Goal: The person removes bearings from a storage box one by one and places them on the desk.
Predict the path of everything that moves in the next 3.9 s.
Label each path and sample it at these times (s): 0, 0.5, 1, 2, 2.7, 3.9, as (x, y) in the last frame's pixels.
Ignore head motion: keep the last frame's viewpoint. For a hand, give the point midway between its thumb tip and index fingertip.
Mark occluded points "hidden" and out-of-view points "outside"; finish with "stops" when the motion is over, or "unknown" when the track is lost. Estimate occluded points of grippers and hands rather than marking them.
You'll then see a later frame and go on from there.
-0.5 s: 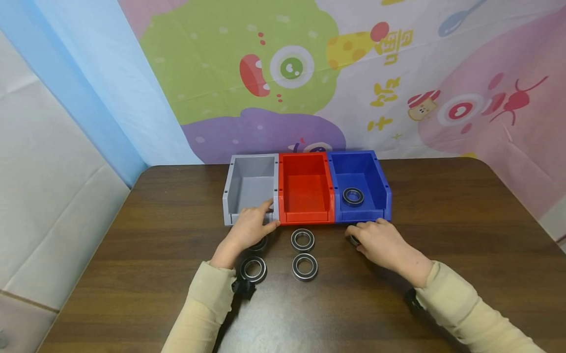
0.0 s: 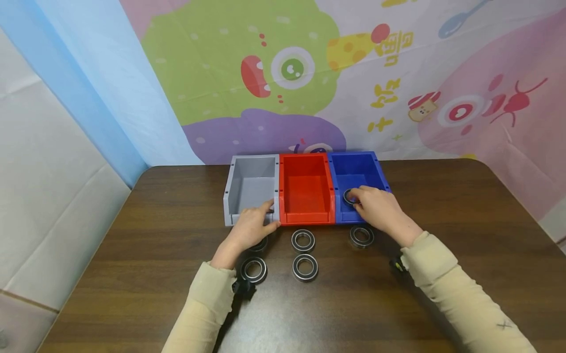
black and silver ball bearing: (353, 197) (353, 196) (352, 196) (351, 195) (355, 194) (360, 253)
right hand: (345, 200) (342, 196) (340, 195) (340, 195) (342, 191) (346, 248)

